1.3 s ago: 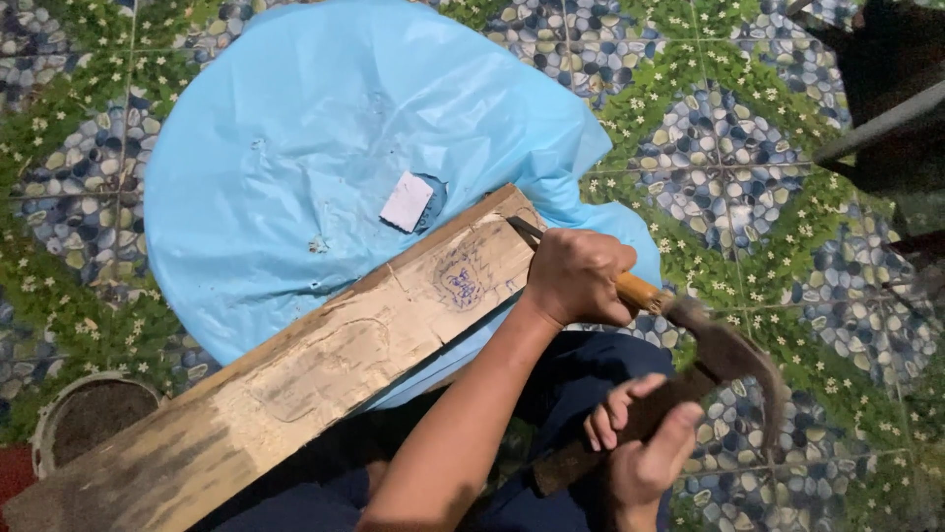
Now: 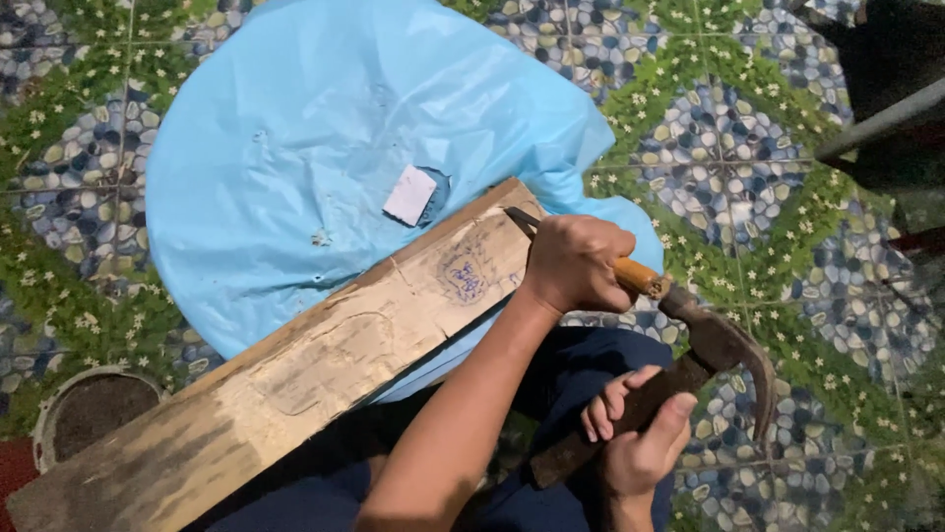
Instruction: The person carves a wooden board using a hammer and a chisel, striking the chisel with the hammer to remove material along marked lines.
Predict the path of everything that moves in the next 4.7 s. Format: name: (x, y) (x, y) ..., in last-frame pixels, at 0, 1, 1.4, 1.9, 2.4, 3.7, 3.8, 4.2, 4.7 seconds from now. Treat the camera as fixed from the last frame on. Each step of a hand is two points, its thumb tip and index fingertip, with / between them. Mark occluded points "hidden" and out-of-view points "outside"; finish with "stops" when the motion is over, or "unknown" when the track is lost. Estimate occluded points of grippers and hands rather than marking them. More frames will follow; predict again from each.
claw hammer with dark handle: (676, 384) (673, 377) (673, 375) (669, 369) (670, 369) (677, 373) (692, 388) (673, 368) (659, 368)
left hand: (613, 281)/(596, 271) (612, 275)/(593, 266) (615, 277)/(596, 266) (613, 275)/(594, 264) (615, 272)/(595, 266) (615, 267)/(595, 261) (616, 270)/(596, 263) (614, 259)/(593, 259) (615, 250)/(605, 256)
right hand: (688, 397)/(628, 388) (681, 389)/(627, 376) (691, 402)/(635, 386) (686, 391)/(631, 381) (688, 396)/(637, 382) (692, 386)/(633, 376) (698, 391)/(636, 381) (691, 382)/(635, 372) (676, 376)/(620, 370)

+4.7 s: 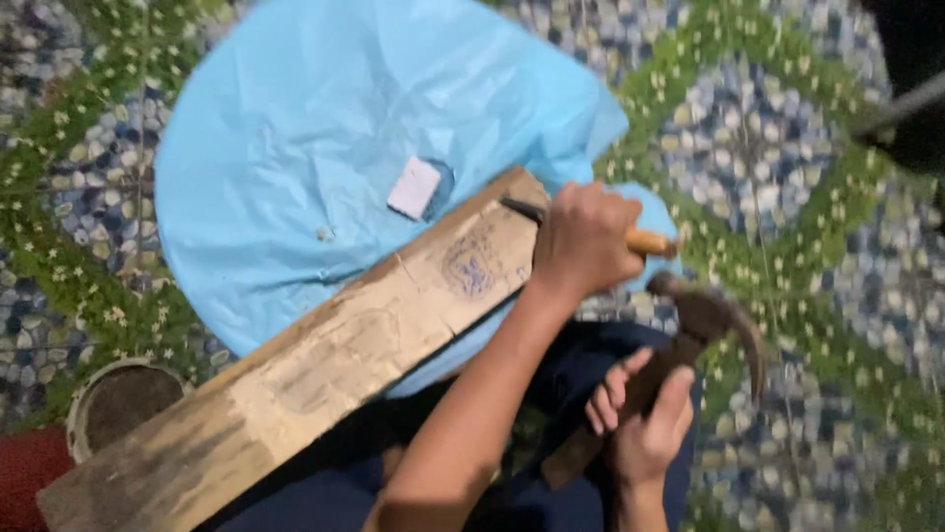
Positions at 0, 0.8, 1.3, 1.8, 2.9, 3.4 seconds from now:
claw hammer with dark handle: (670, 359) (702, 379) (695, 376) (691, 377) (692, 382) (681, 365)
left hand: (624, 237)/(612, 244) (633, 270)/(605, 263) (621, 269)/(597, 255) (619, 268)/(599, 255) (621, 255)/(599, 251) (618, 254)/(596, 248)
right hand: (688, 368)/(629, 361) (733, 387)/(665, 375) (711, 394)/(647, 380) (705, 397)/(641, 380) (707, 401)/(646, 375) (691, 381)/(632, 369)

